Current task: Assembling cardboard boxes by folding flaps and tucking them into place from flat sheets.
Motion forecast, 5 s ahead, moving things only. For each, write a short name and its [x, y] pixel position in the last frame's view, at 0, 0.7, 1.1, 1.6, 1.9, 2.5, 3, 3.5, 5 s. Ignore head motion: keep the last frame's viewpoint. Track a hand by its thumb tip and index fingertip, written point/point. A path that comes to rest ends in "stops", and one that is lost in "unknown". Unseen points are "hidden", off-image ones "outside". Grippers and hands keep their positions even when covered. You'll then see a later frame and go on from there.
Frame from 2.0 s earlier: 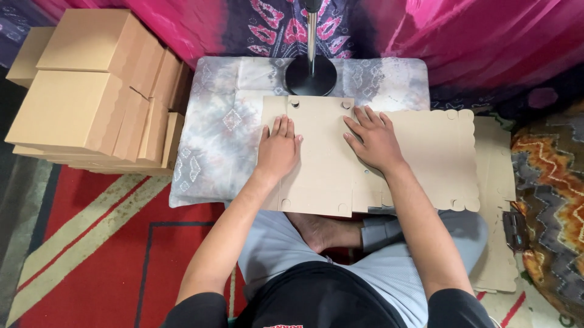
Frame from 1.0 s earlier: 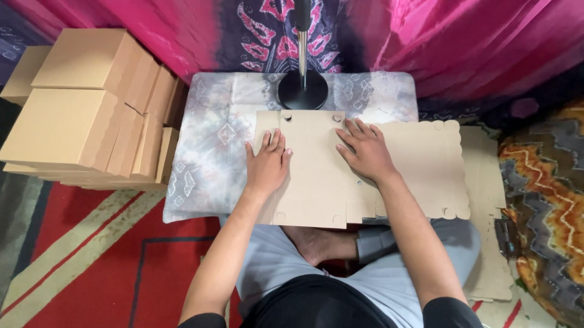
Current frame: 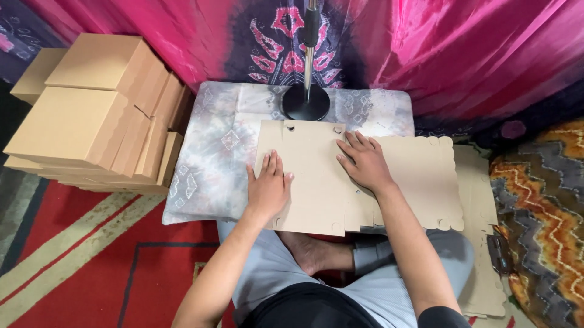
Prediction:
left hand: [290, 174]/[279, 160] [299, 193]/[284, 170] [305, 185]/[286, 159] [306, 183]/[293, 159] [299, 211]/[287, 183] [302, 170]/[296, 149] [297, 206]/[288, 180] [307, 167]/[293, 143] [302, 203]/[292, 176]

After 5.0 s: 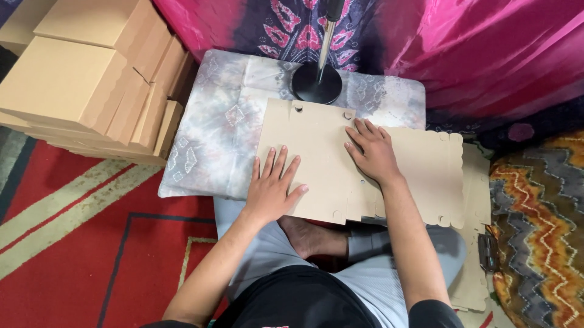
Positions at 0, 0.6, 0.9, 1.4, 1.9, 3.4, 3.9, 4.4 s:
flat die-cut cardboard box sheet: [359, 169] [355, 169] [356, 171] [353, 171] [324, 179] [280, 168] stops
left hand: [306, 188]/[297, 159] [310, 168]/[302, 142] [300, 199]/[292, 170] [295, 194]/[283, 166] [270, 213]/[255, 191] [310, 106]/[312, 114] [310, 111]/[302, 121] [310, 110]/[300, 121]
right hand: [346, 143]/[345, 129] [345, 144]/[346, 128] [345, 144]/[345, 129] [344, 144]/[344, 130] [311, 157]/[309, 141] [286, 174]/[301, 144] [285, 163]/[299, 138] [281, 158]/[296, 133]

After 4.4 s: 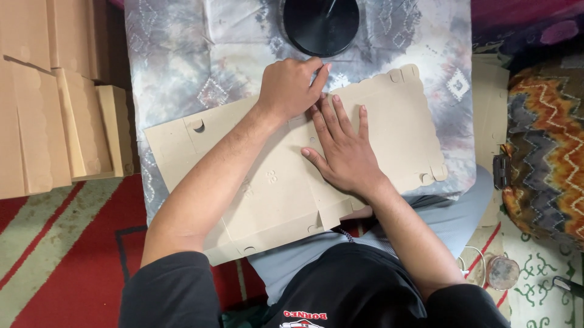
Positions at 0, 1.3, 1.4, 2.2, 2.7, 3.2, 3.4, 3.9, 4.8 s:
left hand: [326, 66]/[312, 84] [323, 68]/[318, 74] stops
right hand: [303, 149]/[313, 106] [356, 127]/[373, 90] [367, 124]/[389, 88] [332, 178]/[342, 136] [309, 150]/[317, 111] [352, 125]/[362, 95] [386, 110]/[405, 85] [370, 128]/[385, 100] [347, 125]/[354, 96]

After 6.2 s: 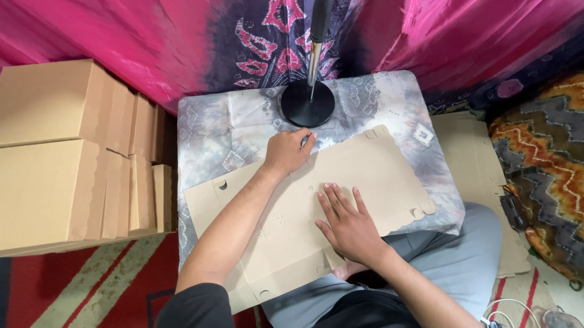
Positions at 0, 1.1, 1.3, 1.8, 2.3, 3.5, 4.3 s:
right hand: [316, 222]/[319, 194] [342, 254]/[336, 229] [331, 237]/[329, 212] [309, 187]/[309, 167] [346, 168]/[345, 153] [348, 164]/[351, 149] [312, 190]/[315, 171]

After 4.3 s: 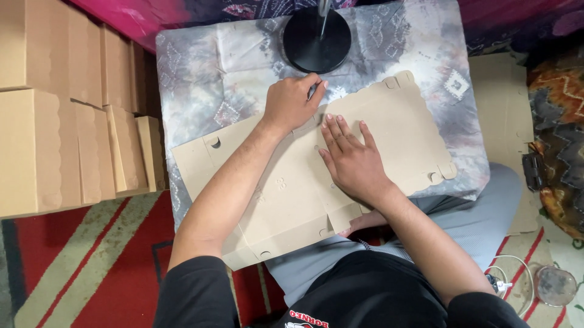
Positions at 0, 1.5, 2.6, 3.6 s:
right hand: [319, 150]/[323, 127] [316, 155]/[321, 128] [374, 127]/[373, 106] [323, 157]/[328, 117]

